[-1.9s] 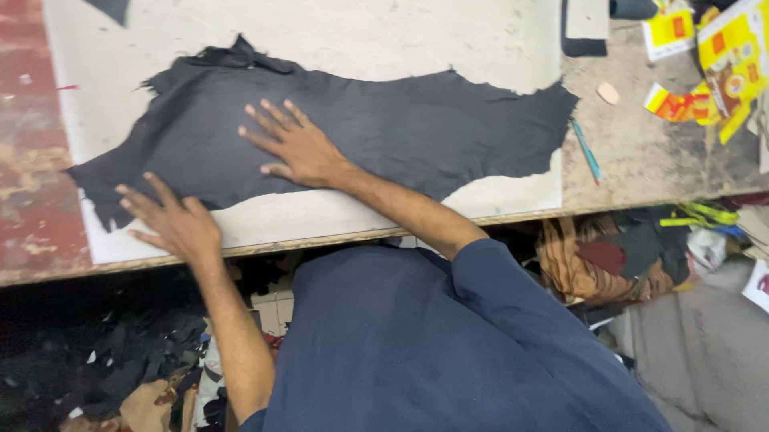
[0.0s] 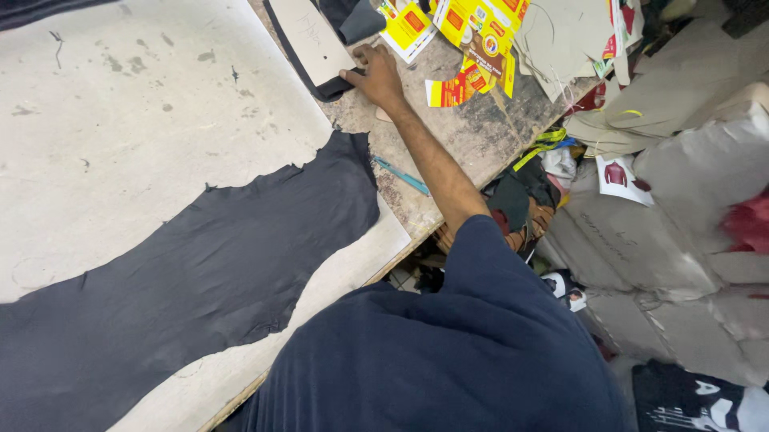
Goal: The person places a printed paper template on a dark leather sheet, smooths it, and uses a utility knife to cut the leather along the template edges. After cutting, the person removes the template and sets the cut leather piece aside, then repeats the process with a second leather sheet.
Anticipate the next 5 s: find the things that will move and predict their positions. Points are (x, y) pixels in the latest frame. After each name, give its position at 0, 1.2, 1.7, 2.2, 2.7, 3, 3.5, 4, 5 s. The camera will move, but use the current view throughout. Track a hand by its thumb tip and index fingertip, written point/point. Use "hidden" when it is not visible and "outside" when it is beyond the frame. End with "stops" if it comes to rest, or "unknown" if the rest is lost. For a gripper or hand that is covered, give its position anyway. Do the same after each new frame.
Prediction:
long dark leather sheet: (180, 288) (180, 288) (74, 348) (90, 332) (101, 322) stops
yellow printed paper template: (406, 30) hidden (275, 223) (297, 215) (309, 211) (324, 199) stops
teal utility knife: (401, 175) (401, 175) (401, 175) (401, 175) (401, 175) (401, 175) (399, 152) (309, 183) (371, 145)

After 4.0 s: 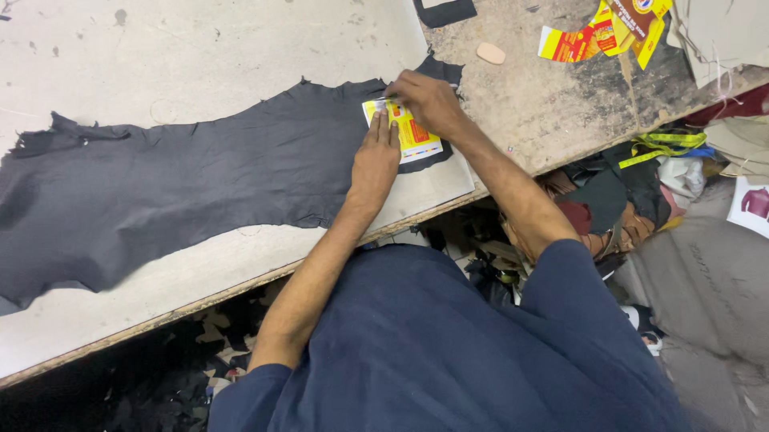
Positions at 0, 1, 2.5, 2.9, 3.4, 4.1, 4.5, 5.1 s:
yellow printed paper template: (402, 130) (408, 128) (412, 128) (414, 138) (407, 132) (394, 127) (324, 148) (340, 153)
teal utility knife: (394, 97) (466, 75) (362, 140) (405, 168) (474, 130) (455, 139) (448, 143) (446, 166)
square dark leather piece: hidden hidden hidden hidden hidden hidden (405, 135) (444, 136)
left hand: (390, 148)/(391, 121) (398, 141)/(411, 114) (398, 115)/(423, 108) (412, 117)/(416, 111) (380, 156)/(404, 119) (373, 126)/(371, 103) (322, 163)/(310, 119) (337, 198)/(329, 151)
right hand: (401, 97)/(393, 91) (456, 85)/(448, 83) (381, 158)/(384, 148) (415, 187)/(409, 178) (456, 156)/(443, 150) (429, 147)/(441, 136) (439, 148)/(446, 144) (442, 171)/(460, 157)

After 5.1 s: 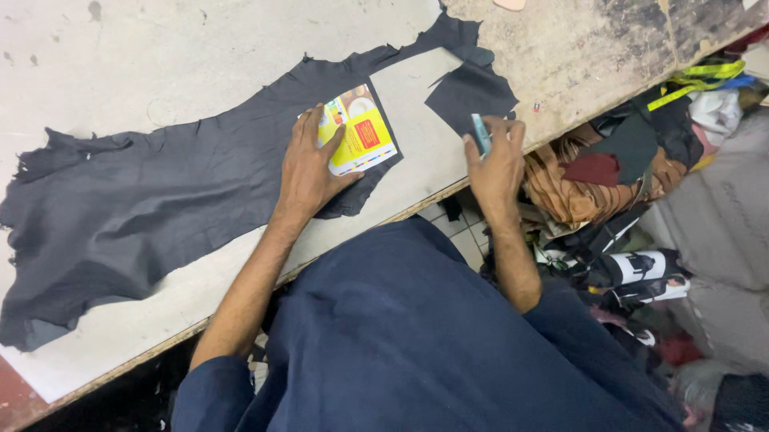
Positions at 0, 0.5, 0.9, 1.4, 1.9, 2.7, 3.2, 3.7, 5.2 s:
yellow printed paper template: (356, 131) (360, 128) (360, 127) (361, 126) (363, 131) (363, 128) (373, 125) (372, 124) (277, 164)
teal utility knife: (481, 133) (433, 157) (434, 167) (380, 96) (364, 77) (381, 150) (335, 144) (401, 151) (425, 143)
left hand: (358, 179)/(343, 130) (362, 175)/(351, 129) (363, 173)/(352, 125) (358, 148)/(354, 114) (363, 152)/(355, 120) (340, 110)/(361, 100) (338, 108)/(374, 98) (357, 141)/(371, 119) (273, 210)/(250, 152)
right hand: (467, 137)/(486, 119) (438, 166)/(437, 150) (435, 173)/(432, 156) (386, 99)/(377, 89) (332, 104)/(326, 99) (385, 140)/(380, 129) (331, 147)/(330, 135) (379, 173)/(365, 169) (419, 144)/(421, 123)

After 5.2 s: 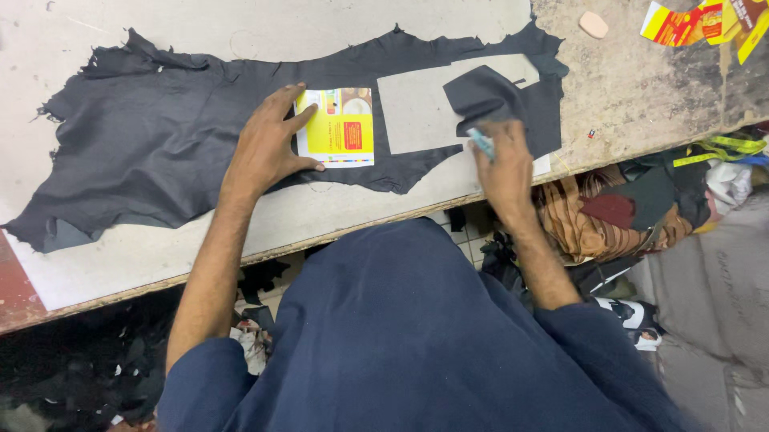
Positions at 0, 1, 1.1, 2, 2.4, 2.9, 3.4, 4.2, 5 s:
yellow printed paper template: (336, 127) (347, 128) (347, 129) (354, 119) (351, 122) (354, 124) (365, 135) (369, 133) (361, 130)
teal utility knife: (482, 143) (396, 166) (394, 166) (381, 156) (414, 148) (392, 105) (414, 193) (325, 118) (352, 86)
left hand: (320, 172)/(315, 109) (320, 188)/(326, 122) (321, 188)/(328, 123) (330, 124)/(360, 106) (332, 128)/(367, 108) (345, 122)/(370, 109) (358, 125)/(376, 119) (342, 104)/(377, 104) (353, 158)/(356, 125)
right hand: (475, 143)/(483, 124) (391, 170)/(389, 148) (390, 169)/(388, 147) (343, 171)/(335, 168) (386, 162)/(376, 157) (394, 113)/(398, 105) (409, 196)/(410, 188) (330, 129)/(328, 111) (336, 91)/(334, 85)

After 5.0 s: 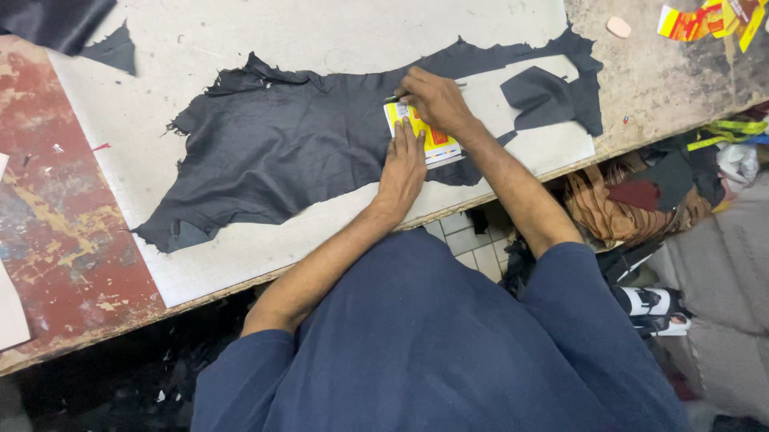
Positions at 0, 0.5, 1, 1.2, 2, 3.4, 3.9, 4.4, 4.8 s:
yellow printed paper template: (423, 132) (419, 139) (425, 130) (425, 126) (350, 138) (364, 142) stops
teal utility knife: (421, 92) (445, 77) (509, 97) (473, 120) (509, 112) (423, 164) (352, 103) (390, 91) (399, 121)
square dark leather piece: hidden hidden hidden hidden (469, 113) (488, 109) stops
left hand: (415, 157)/(418, 128) (408, 154)/(407, 124) (415, 162)/(409, 98) (412, 149)/(410, 88) (342, 177)/(335, 123) (359, 183)/(359, 143) (365, 167)/(373, 141) (357, 167)/(374, 147) (350, 128)/(363, 126)
right hand: (405, 98)/(405, 93) (408, 111)/(402, 103) (483, 95)/(478, 89) (463, 118)/(468, 114) (493, 114)/(507, 105) (428, 160)/(418, 145) (338, 112)/(332, 107) (375, 113)/(365, 108) (414, 127)/(410, 121)

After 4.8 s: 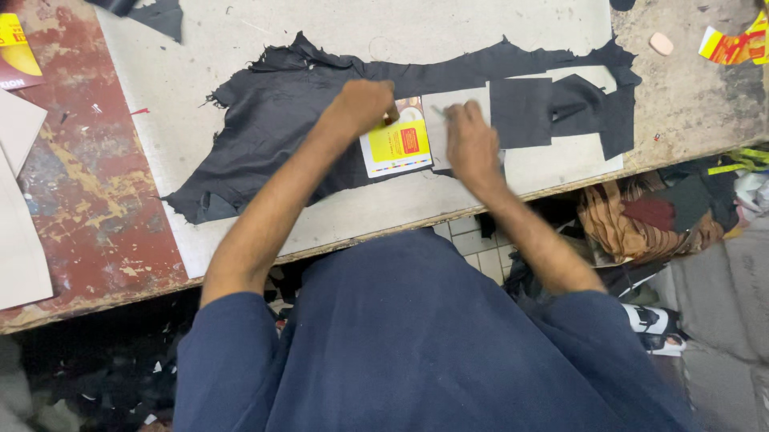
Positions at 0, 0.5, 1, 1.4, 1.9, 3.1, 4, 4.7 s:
yellow printed paper template: (394, 139) (411, 140) (406, 147) (406, 140) (407, 145) (300, 96) stops
teal utility knife: (451, 116) (345, 120) (386, 169) (429, 160) (483, 131) (584, 85) stops
square dark leather piece: (618, 126) (618, 126) (618, 126) (618, 126) (618, 126) (618, 126) (551, 48) outside
square dark leather piece: (576, 106) (576, 106) (576, 106) (576, 106) (576, 106) (563, 109) (554, 46) outside
square dark leather piece: (521, 113) (521, 113) (521, 113) (521, 113) (521, 113) (521, 113) (555, 46) outside
square dark leather piece: hidden hidden hidden hidden hidden (478, 124) (533, 61) outside
left hand: (381, 120)/(395, 118) (374, 117)/(409, 114) (399, 133)/(404, 116) (376, 162)/(405, 128) (386, 158)/(394, 102) (484, 110)/(484, 82) (522, 33)/(516, 38) outside
right hand: (448, 124)/(445, 118) (364, 139)/(366, 126) (399, 191)/(392, 184) (421, 181)/(407, 176) (470, 138)/(475, 122) (583, 101)/(596, 96) (571, 51)/(586, 43) (557, 131)/(567, 107)

